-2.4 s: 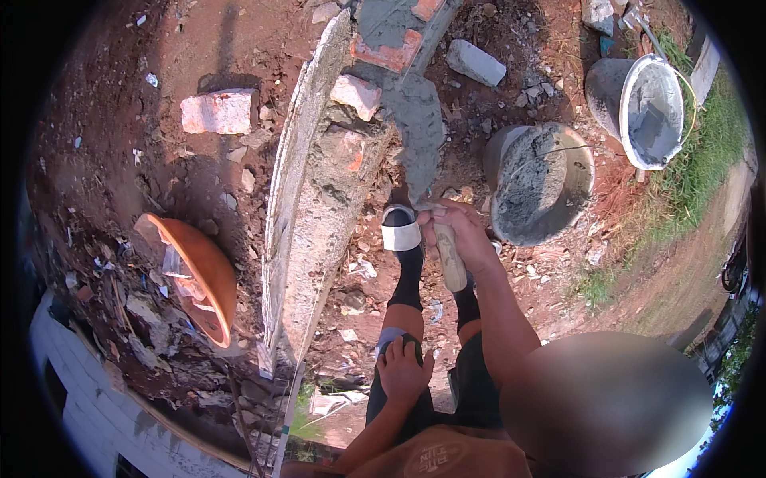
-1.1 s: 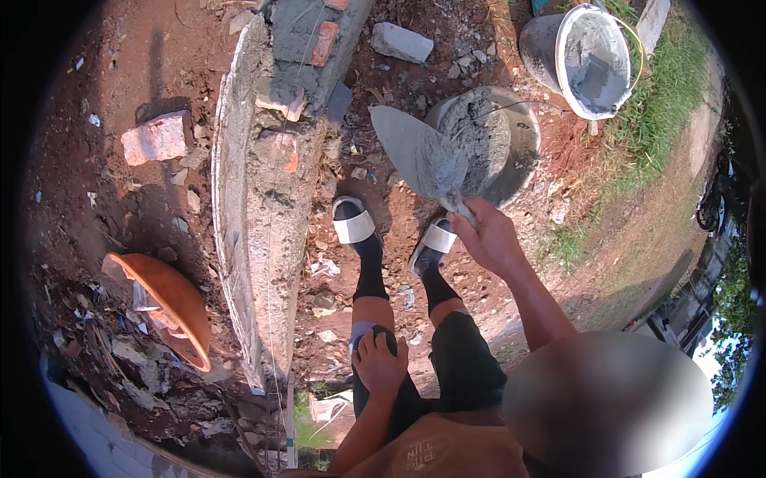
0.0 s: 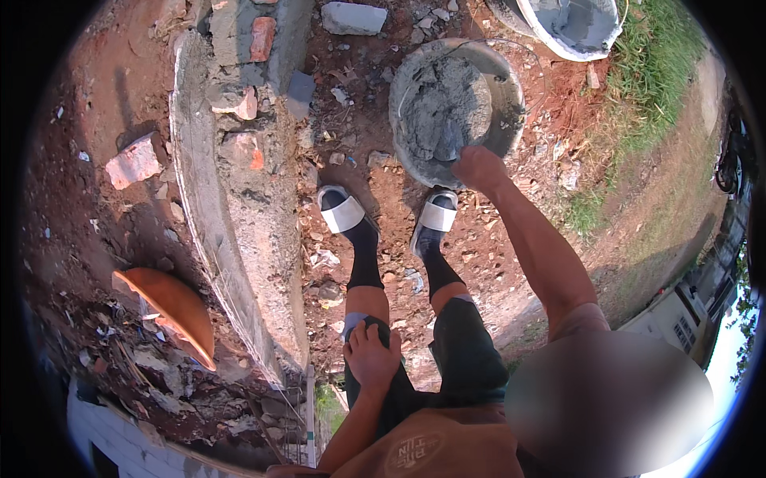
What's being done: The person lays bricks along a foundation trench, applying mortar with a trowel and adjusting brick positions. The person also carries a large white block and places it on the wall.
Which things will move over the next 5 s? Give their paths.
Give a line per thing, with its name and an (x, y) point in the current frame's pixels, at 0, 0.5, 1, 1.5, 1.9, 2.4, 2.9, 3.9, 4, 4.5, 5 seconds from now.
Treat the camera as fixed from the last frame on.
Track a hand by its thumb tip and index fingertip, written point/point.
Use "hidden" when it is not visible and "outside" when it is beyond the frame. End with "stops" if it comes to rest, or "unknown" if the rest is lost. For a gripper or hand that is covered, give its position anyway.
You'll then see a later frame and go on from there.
mortar trowel with wooden handle: (450, 143) (465, 158) (270, 155) (310, 37) (303, 121) outside (504, 123) (418, 179) (359, 197) (300, 184) (317, 43)
left hand: (393, 332)/(373, 326) (397, 331)/(377, 326) (398, 329)/(376, 325) (391, 325)/(374, 323) (391, 327)/(371, 324) (390, 328)/(370, 324) (387, 327)/(367, 325) (407, 326)/(386, 324) (405, 326)/(385, 325) (399, 328)/(381, 326) (390, 328)/(372, 324)
right hand: (467, 162)/(471, 160) (470, 196)/(472, 196) (260, 199)/(262, 214) (297, 70)/(320, 56) (282, 132)/(310, 138) (290, 29)/(311, 19) (508, 169)/(526, 166) (428, 219)/(434, 226) (368, 231)/(372, 241) (294, 219)/(314, 213) (294, 65)/(319, 74)

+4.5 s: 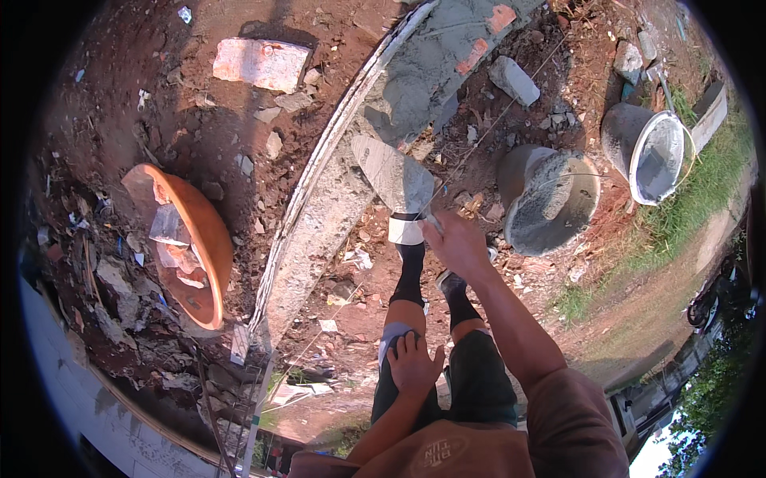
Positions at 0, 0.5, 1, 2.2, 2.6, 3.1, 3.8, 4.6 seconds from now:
mortar trowel with wooden handle: (405, 185) (490, 83) (523, 58) (573, 248) (542, 235) (542, 235) hidden hidden
left hand: (440, 348)/(421, 341) (435, 345)/(415, 337) (442, 351)/(423, 342) (440, 324)/(422, 313) (369, 317)/(357, 296) (548, 340)/(528, 334) (729, 182)/(722, 166) unknown
right hand: (426, 222)/(438, 225) (503, 105)/(508, 123) (531, 93)/(542, 93) (586, 299)/(593, 296) (560, 383)/(560, 383) (596, 382)/(590, 382) (678, 331)/(671, 331) unknown

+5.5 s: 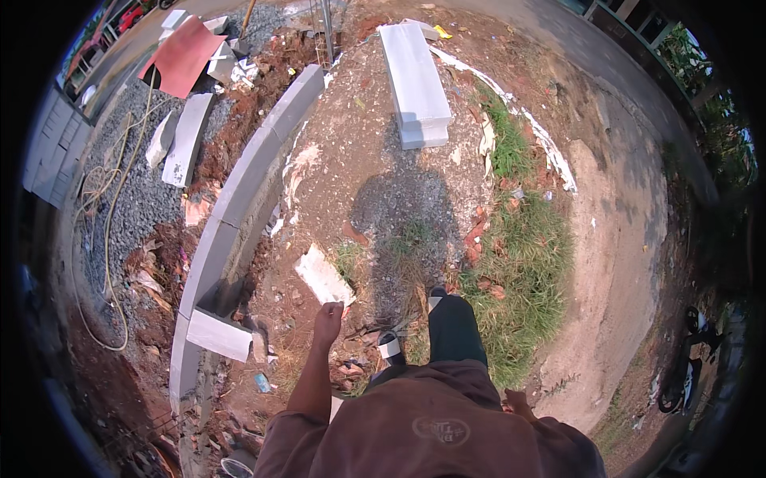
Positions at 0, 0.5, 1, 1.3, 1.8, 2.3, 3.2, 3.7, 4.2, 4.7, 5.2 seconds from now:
large white concrete block: (414, 74) (414, 74) (404, 78) (411, 96) (418, 138) (398, 272) (242, 401) (219, 457) outside outside outside
left hand: (341, 305)/(340, 308) (400, 174)/(391, 182) (420, 127)/(402, 148) (405, 158)/(409, 173) (384, 206)/(400, 201) (397, 386)/(399, 362) outside/(288, 458) outside outside outside outside
right hand: (503, 391)/(501, 397) (437, 83)/(446, 78) (391, 25)/(396, 16) (406, 32)/(417, 28) (432, 62)/(431, 63) (371, 155)/(386, 154) (190, 301)/(212, 285) (163, 372)/(176, 354) (172, 428)/(182, 411) (195, 468)/(201, 452) outside

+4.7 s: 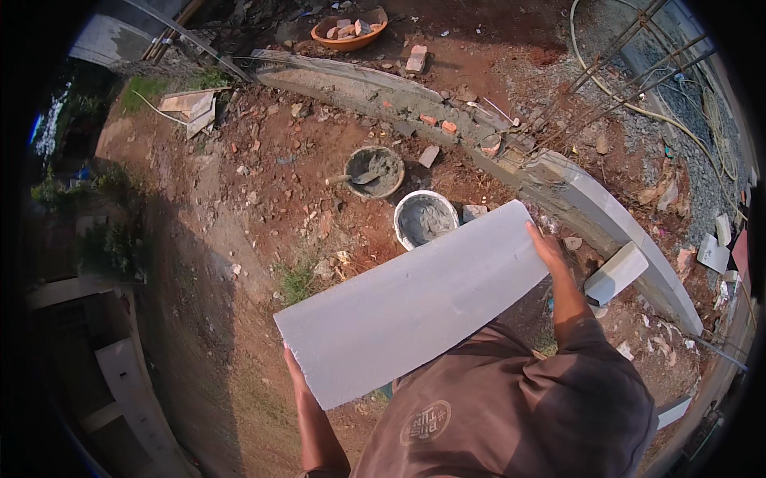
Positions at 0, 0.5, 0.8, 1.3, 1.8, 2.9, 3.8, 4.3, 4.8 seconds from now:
large white concrete block: (413, 305) (322, 275) (292, 233) (265, 164) (272, 118) (428, 66) (437, 54) (392, 37) (392, 37)
left hand: (283, 345)/(301, 330) (217, 278)/(235, 272) (196, 217)/(216, 216) (188, 141)/(207, 146) (213, 86)/(228, 92) (370, 32)/(364, 42) (406, 29)/(410, 22) (386, 52)/(389, 49) (322, 41)/(321, 43)
right hand: (529, 224)/(546, 239) (450, 235)/(474, 256) (418, 218)/(442, 244) (359, 162)/(376, 190) (349, 134)/(357, 163) (507, 80)/(512, 99) (407, 39)/(423, 41) (305, 199)/(302, 208) (307, 190)/(301, 196)

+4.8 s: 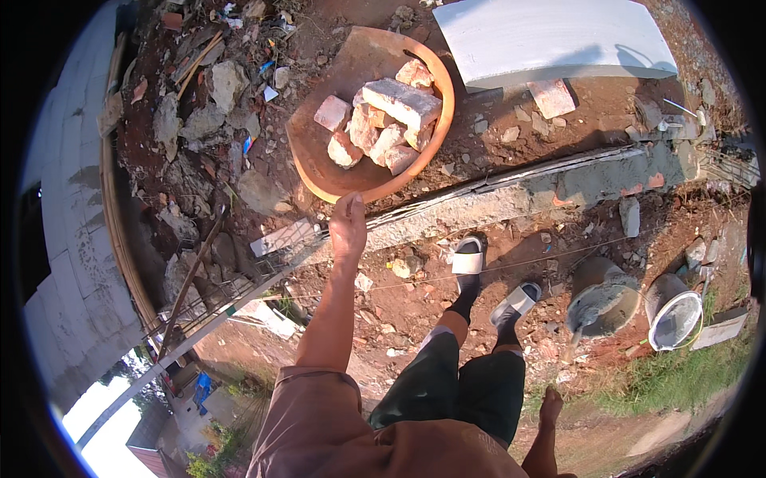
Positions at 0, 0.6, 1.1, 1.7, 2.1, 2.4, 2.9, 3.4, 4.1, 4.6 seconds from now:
pale pink broken brick piece: (364, 127) (336, 130) (505, 276) (530, 196) (530, 197) (533, 204) stops
orange broken brick piece: (381, 117) (381, 117) (381, 117) (381, 117) (381, 117) (381, 117) (378, 117) (348, 239) (517, 323) (539, 315)
left hand: (360, 198)/(355, 196) (344, 142)/(310, 131) (497, 294)/(487, 266) (523, 211)/(514, 183) (525, 215)/(514, 187) (533, 339)/(535, 316) (392, 121)/(366, 110) (317, 259)/(313, 233) (494, 321)/(491, 313) (518, 312)/(516, 305)
right hand: (550, 388)/(545, 394) (536, 400)/(534, 402) (523, 413)/(521, 415) (511, 414)/(508, 416) (524, 398)/(522, 399) (524, 408)/(521, 409) (530, 406)/(528, 408) (520, 406)/(520, 407) (583, 338)/(581, 347) (578, 317)/(577, 324)

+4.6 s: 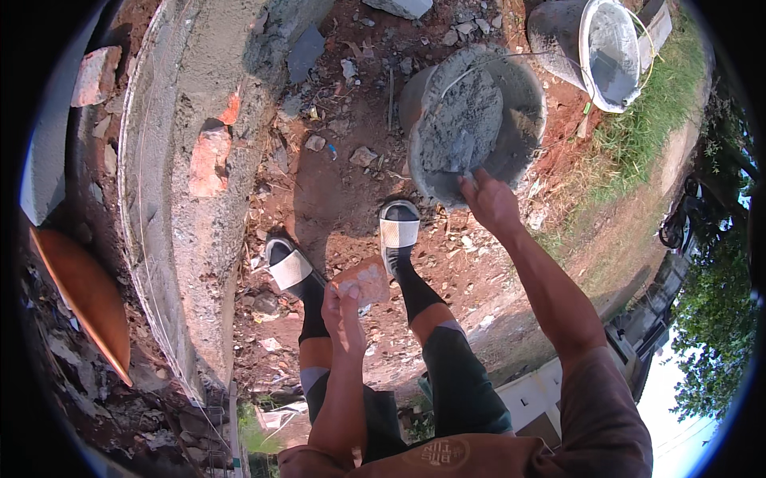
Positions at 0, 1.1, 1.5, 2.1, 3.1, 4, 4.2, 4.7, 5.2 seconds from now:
mortar trowel with wooden handle: (463, 153) (441, 226) (368, 255) (335, 253) (245, 111) (301, 193) (537, 167) (456, 164) (439, 189)
orange broken brick piece: (361, 284) (263, 313) (193, 271) (181, 193) (164, 209) hidden hidden hidden hidden
left hand: (351, 290)/(347, 275) (282, 304)/(284, 293) (206, 265)/(223, 254) (193, 189)/(213, 192) (343, 400)/(323, 391) (352, 387)/(334, 381) (352, 386)/(333, 380) (354, 381)/(335, 375) (361, 377)/(343, 374)
right hand: (464, 180)/(477, 185) (469, 269)/(463, 277) (418, 295)/(417, 297) (396, 295)/(398, 289) (294, 131)/(308, 106) (373, 230)/(389, 204) (552, 206)/(557, 200) (473, 195)/(469, 195) (467, 245)/(457, 233)

